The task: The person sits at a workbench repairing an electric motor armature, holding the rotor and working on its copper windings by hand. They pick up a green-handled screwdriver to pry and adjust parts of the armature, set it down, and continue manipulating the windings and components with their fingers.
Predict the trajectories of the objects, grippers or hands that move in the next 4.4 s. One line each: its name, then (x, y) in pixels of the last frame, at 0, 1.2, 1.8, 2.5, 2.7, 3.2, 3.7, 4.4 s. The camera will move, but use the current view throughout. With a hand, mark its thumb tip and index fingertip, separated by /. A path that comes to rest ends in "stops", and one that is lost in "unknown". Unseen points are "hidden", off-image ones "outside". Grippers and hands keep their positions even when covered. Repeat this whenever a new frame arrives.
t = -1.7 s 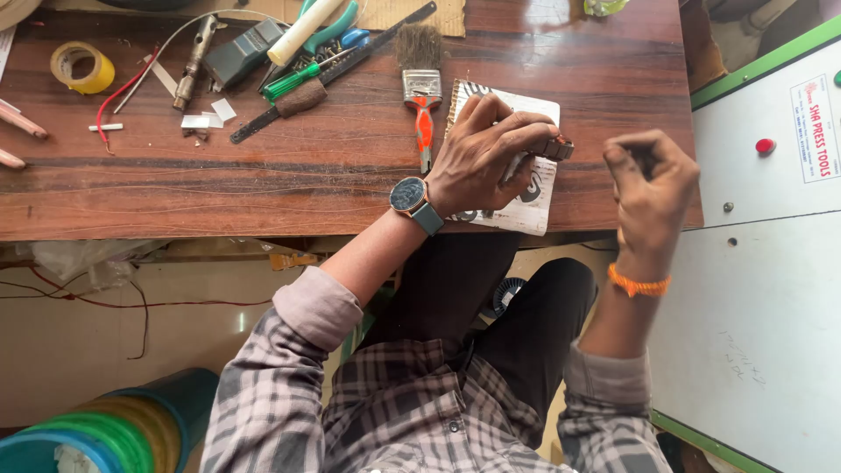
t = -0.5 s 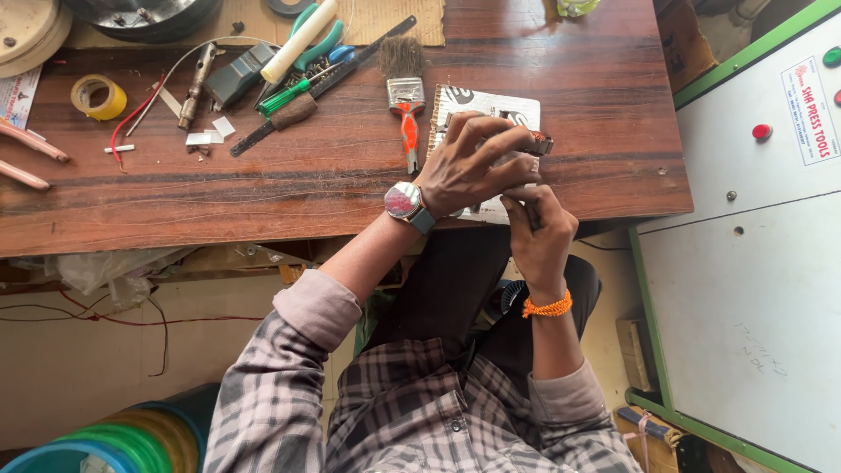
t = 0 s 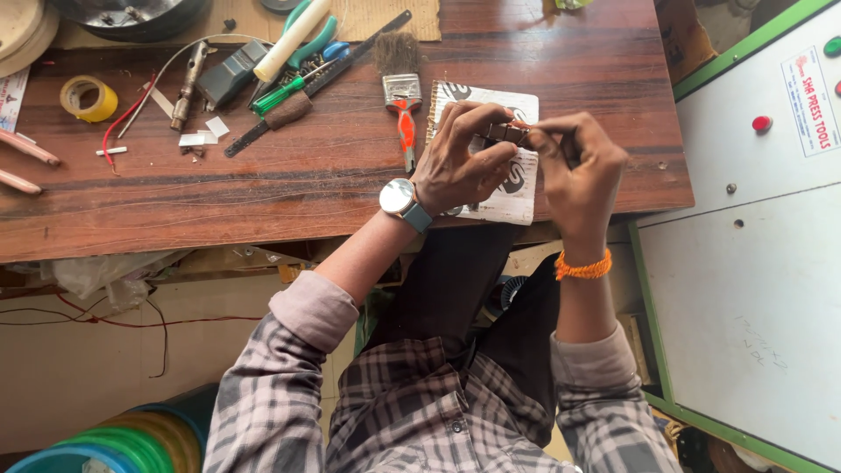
motor armature with copper windings: (502, 133) (516, 139) (513, 135) (517, 141) (518, 141) (516, 139) (509, 133) (518, 138)
left hand: (512, 162)/(507, 153) (523, 154)/(533, 123) (506, 157)/(507, 142) (522, 154)/(541, 121) (532, 157)/(542, 122) (529, 169)/(540, 145) (506, 153)/(503, 126) (526, 158)/(532, 114)
right hand: (533, 128)/(540, 130) (547, 162)/(556, 159) (535, 168)/(542, 172) (537, 96)/(537, 95) (562, 131)/(570, 128) (517, 187)/(523, 190) (540, 118)/(550, 127) (555, 121)/(562, 118)

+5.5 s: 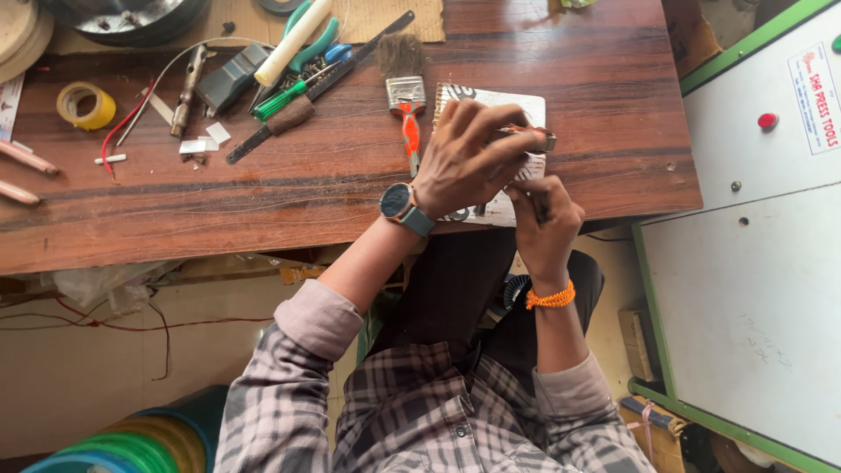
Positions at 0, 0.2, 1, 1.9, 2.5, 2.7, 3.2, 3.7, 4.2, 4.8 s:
left hand: (529, 161)/(540, 137) (537, 172)/(543, 146) (517, 152)/(526, 126) (540, 172)/(544, 144) (517, 156)/(518, 138) (521, 151)/(522, 137) (535, 158)/(546, 117) (526, 153)/(529, 128) (514, 153)/(519, 144) (517, 149)/(524, 127)
right hand: (511, 184)/(518, 186) (529, 207)/(533, 207) (534, 83)/(538, 83) (519, 186)/(524, 184) (541, 113)/(548, 120) (537, 83)/(543, 86) (562, 137)/(569, 137) (528, 160)/(536, 160) (546, 199)/(554, 201) (538, 84)/(545, 86)

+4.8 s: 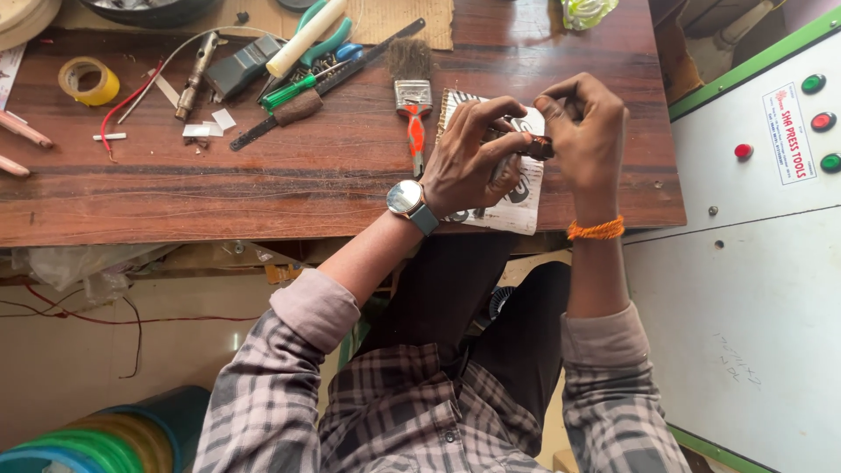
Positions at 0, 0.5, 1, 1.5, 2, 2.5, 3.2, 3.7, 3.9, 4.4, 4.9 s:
left hand: (517, 157)/(526, 135) (534, 173)/(545, 129) (532, 187)/(545, 160) (508, 164)/(517, 141) (504, 164)/(533, 139) (518, 163)/(543, 140) (518, 173)/(519, 140) (497, 160)/(506, 140) (503, 161)/(509, 138) (521, 171)/(526, 128) (517, 168)/(520, 130)
right hand: (539, 97)/(546, 99) (569, 150)/(575, 148) (508, 199)/(515, 201) (549, 136)/(553, 144) (533, 94)/(533, 95) (533, 81)/(540, 80) (508, 190)/(518, 188) (524, 166)/(532, 172) (533, 114)/(541, 129) (534, 106)/(537, 108) (523, 173)/(529, 174)

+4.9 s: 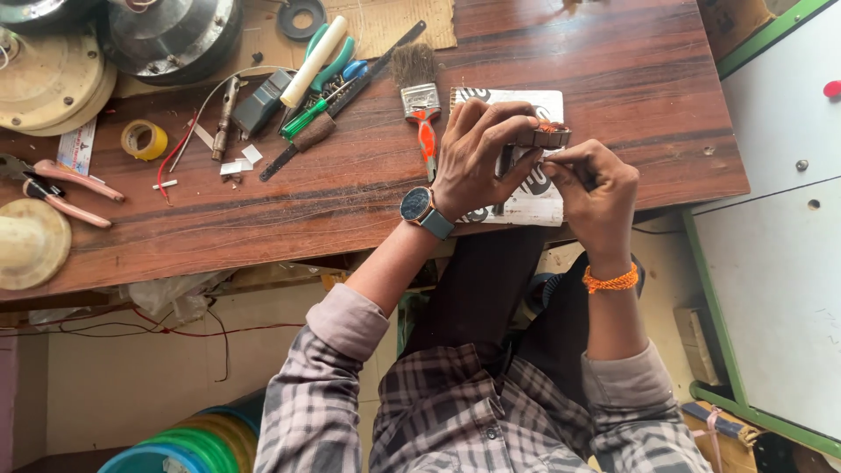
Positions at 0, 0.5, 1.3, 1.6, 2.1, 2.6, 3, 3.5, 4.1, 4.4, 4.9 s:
left hand: (538, 156)/(531, 118) (542, 160)/(545, 132) (530, 149)/(530, 134) (535, 150)/(533, 133) (532, 149)/(532, 131) (529, 149)/(545, 115) (544, 153)/(534, 118) (542, 148)/(537, 120) (528, 153)/(535, 137) (534, 153)/(544, 132) (558, 155)/(564, 118)
right hand: (546, 160)/(553, 160) (536, 169)/(543, 172) (556, 94)/(564, 101) (541, 67)/(549, 70) (528, 71)/(536, 75) (557, 74)/(564, 75) (584, 174)/(594, 174) (540, 190)/(548, 191) (562, 148)/(571, 151) (550, 87)/(560, 93) (552, 87)/(555, 86)

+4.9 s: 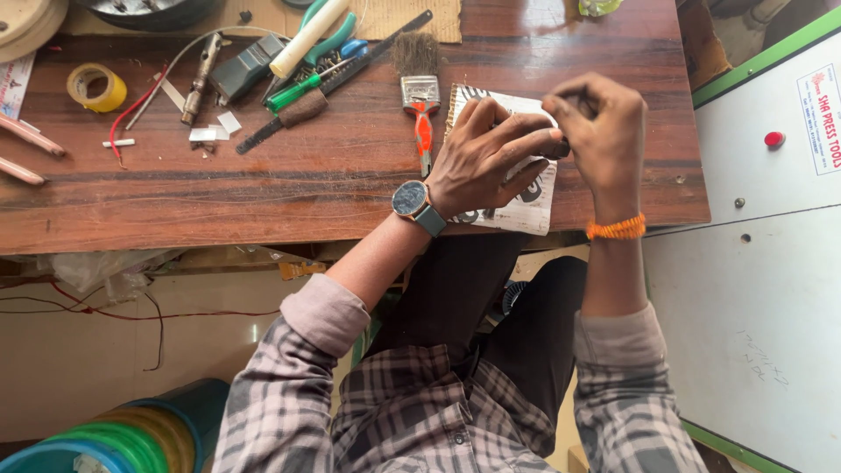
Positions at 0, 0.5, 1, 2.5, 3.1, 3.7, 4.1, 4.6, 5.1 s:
left hand: (548, 166)/(561, 130) (545, 166)/(556, 137) (528, 160)/(532, 150) (544, 170)/(563, 151) (522, 158)/(527, 143) (545, 162)/(559, 127) (542, 158)/(549, 131) (539, 156)/(545, 130) (547, 163)/(560, 118)
right hand: (550, 99)/(552, 98) (541, 171)/(546, 169) (559, 185)/(568, 189) (532, 185)/(538, 187) (555, 126)/(560, 135) (562, 105)/(565, 102) (550, 159)/(561, 163) (535, 164)/(542, 167) (490, 260)/(493, 258)

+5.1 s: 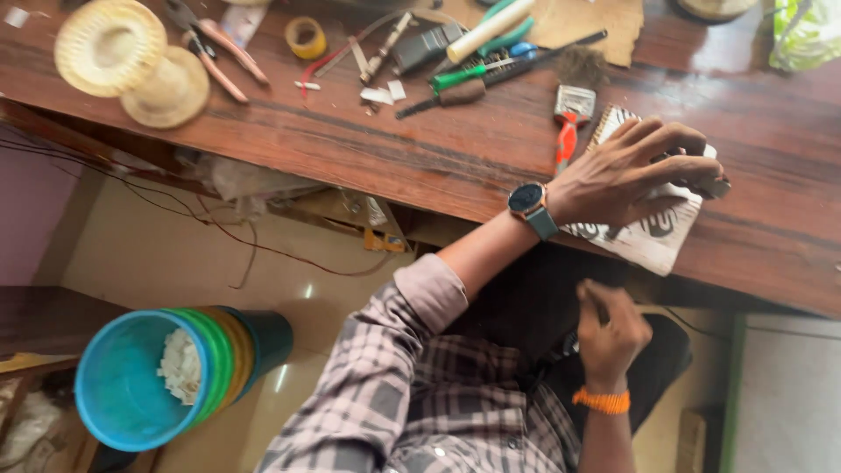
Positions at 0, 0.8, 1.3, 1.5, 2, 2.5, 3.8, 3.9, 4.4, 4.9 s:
motor armature with copper windings: (683, 177) (660, 169) (660, 169) (660, 169) (670, 179) (669, 193) (669, 191) (670, 186) (663, 190) (665, 193)
green-handled screwdriver: (468, 74) (463, 73) (593, 280) (615, 358) (792, 352) (802, 283) (736, 261) (735, 278) (819, 218) (812, 213)
left hand: (681, 207)/(718, 162) (445, 77)/(449, 35) (555, 286)/(568, 264) (599, 367)/(620, 350) (637, 207)/(697, 166) (652, 213)/(696, 179) (660, 211)/(694, 166) (663, 211)/(700, 152) (656, 216)/(682, 177) (654, 219)/(683, 165)
right hand: (584, 287)/(588, 286) (641, 359)/(638, 356) (647, 390)/(656, 388) (588, 367)/(607, 339) (750, 340)/(757, 312) (743, 276)/(781, 264) (692, 247)/(717, 235) (695, 257)/(725, 247) (772, 223)/(785, 214) (763, 217)/(774, 202)

